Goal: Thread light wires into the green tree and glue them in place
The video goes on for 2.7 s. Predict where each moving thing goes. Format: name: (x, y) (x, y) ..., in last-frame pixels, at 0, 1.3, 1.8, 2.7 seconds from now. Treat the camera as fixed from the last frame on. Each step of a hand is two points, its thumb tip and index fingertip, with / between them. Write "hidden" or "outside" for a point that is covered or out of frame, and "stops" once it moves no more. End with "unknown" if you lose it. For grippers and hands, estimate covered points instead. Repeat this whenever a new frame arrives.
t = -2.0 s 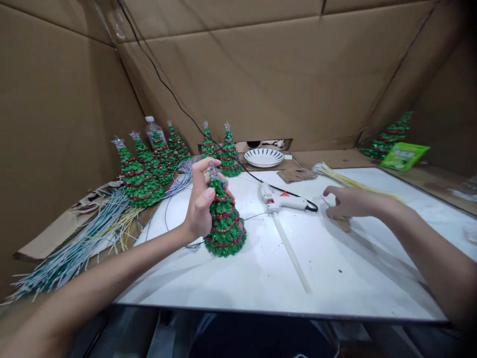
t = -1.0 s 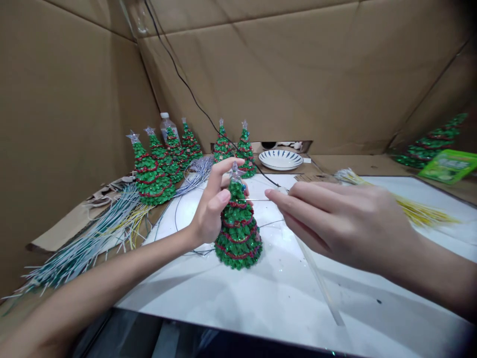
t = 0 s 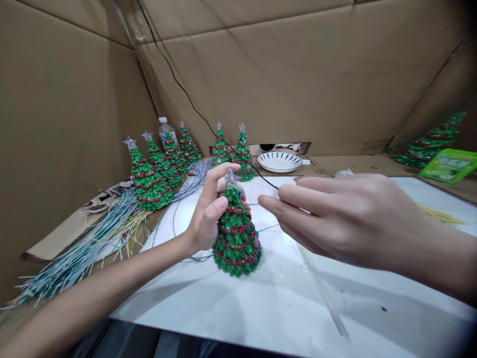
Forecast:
white hot glue gun with red trigger: (301, 212) (301, 212) (295, 208) (388, 199)
left hand: (225, 199)/(235, 170) (230, 204)/(236, 171) (242, 226)/(236, 171) (225, 221)/(240, 169)
right hand: (288, 208)/(276, 211) (403, 239)/(392, 247) (330, 221)/(311, 207) (325, 209)/(347, 214)

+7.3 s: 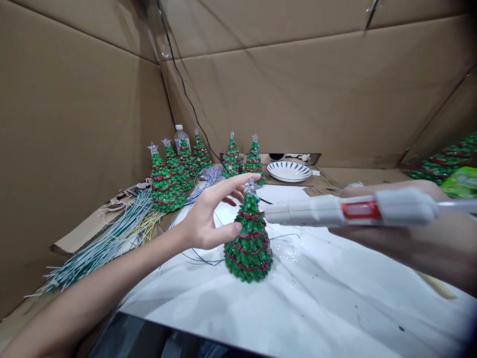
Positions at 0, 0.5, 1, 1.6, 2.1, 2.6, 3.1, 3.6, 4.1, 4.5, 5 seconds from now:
green beaded Christmas tree with star: (249, 239) (253, 239) (257, 238) (257, 238) (256, 239) (255, 238) (258, 240) (269, 241) (271, 243) (271, 242) (267, 241)
white hot glue gun with red trigger: (354, 210) (333, 190) (344, 197) (325, 200) (326, 198) (361, 191) (327, 220) (326, 225) (327, 225) (327, 225) (322, 232)
left hand: (248, 230)/(261, 178) (250, 229)/(262, 178) (251, 228)/(260, 178) (247, 227)/(261, 178) (244, 225)/(260, 177) (244, 225)/(261, 178) (249, 212)/(255, 184) (257, 215)/(258, 191) (258, 214)/(259, 191) (257, 214)/(260, 190) (249, 211)/(257, 189)
right hand: (328, 219)/(348, 221) (319, 215)/(337, 210) (322, 222)/(345, 228) (312, 225)/(326, 224) (312, 223)/(327, 222) (339, 207)/(351, 212) (348, 223)/(351, 222) (347, 223)/(351, 224) (351, 225)/(354, 225) (348, 225)/(353, 225) (347, 234)/(344, 228)

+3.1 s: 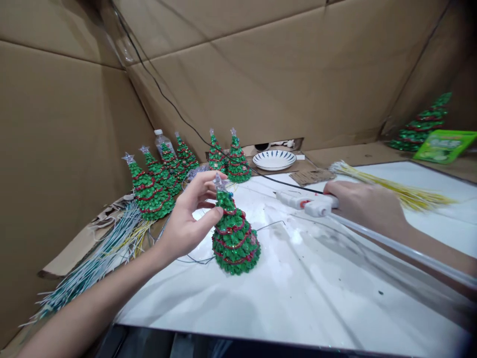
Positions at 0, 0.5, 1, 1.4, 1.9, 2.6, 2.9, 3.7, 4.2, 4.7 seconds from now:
green beaded Christmas tree with star: (233, 234) (243, 233) stops
white hot glue gun with red trigger: (309, 203) (309, 208) (309, 207) (309, 207) (307, 215) stops
left hand: (223, 208)/(225, 180) (230, 209)/(227, 186) (231, 208)/(228, 186) (231, 209)/(229, 185) (222, 207)/(226, 184) (229, 211)/(228, 187) (230, 209)/(228, 186) (231, 208)/(228, 186) (232, 210)/(230, 187) (228, 207)/(230, 186)
right hand: (327, 203)/(331, 201) (326, 203)/(332, 203) (330, 204)/(333, 204) (328, 205)/(333, 204) (330, 213)/(326, 208) (330, 217)/(323, 209) (333, 217)/(324, 210) (329, 218)/(324, 209) (329, 218)/(324, 209) (334, 218)/(322, 209)

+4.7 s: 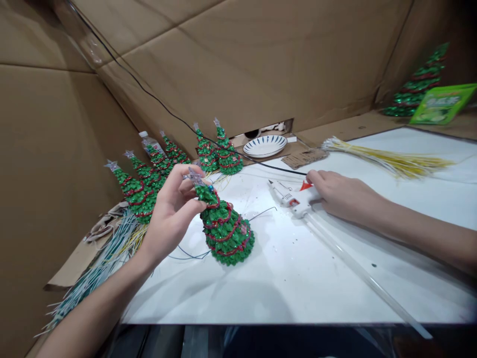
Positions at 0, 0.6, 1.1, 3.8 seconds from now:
green beaded Christmas tree with star: (225, 227) (210, 232) (188, 241) (184, 240)
left hand: (206, 201)/(204, 179) (200, 194)/(206, 188) (198, 206)/(213, 194) (191, 193)/(208, 172)

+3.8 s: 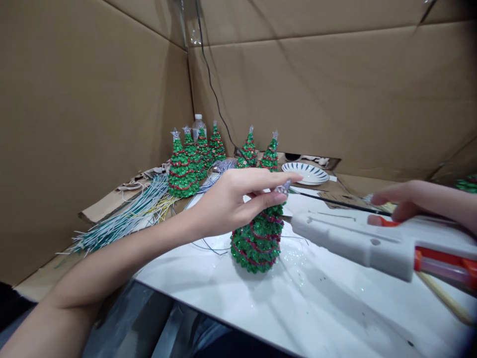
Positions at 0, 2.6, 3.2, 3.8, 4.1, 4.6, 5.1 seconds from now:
green beaded Christmas tree with star: (259, 235) (270, 232) (278, 236) (282, 238) stops
white hot glue gun with red trigger: hidden (392, 264) (348, 235) stops
left hand: (286, 197)/(312, 185) (277, 191)/(291, 175) (273, 198)/(284, 180) (275, 207)/(284, 189) stops

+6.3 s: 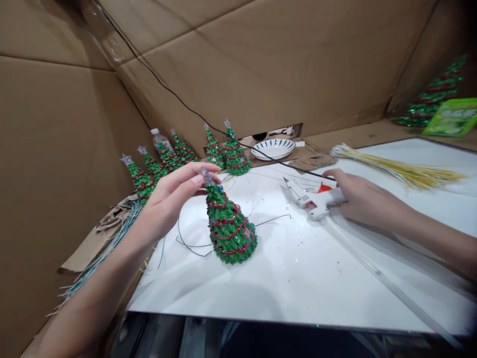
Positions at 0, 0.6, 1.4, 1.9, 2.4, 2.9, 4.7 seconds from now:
green beaded Christmas tree with star: (230, 225) (223, 228) (225, 228) (221, 228) (218, 231) (205, 197) (199, 185)
white hot glue gun with red trigger: (314, 200) (311, 200) (311, 200) (310, 200) (305, 226) stops
left hand: (207, 177)/(220, 173) (217, 201)/(222, 185) (219, 202)/(222, 189) (213, 201)/(218, 176) (191, 186)/(206, 164) (179, 203)/(198, 153) (201, 193)/(201, 202)
right hand: (340, 203)/(324, 178) (340, 206)/(318, 185) (338, 207)/(318, 185) (335, 203)/(316, 185) (218, 194)/(224, 171) (189, 140)/(206, 147) (185, 118)/(191, 132)

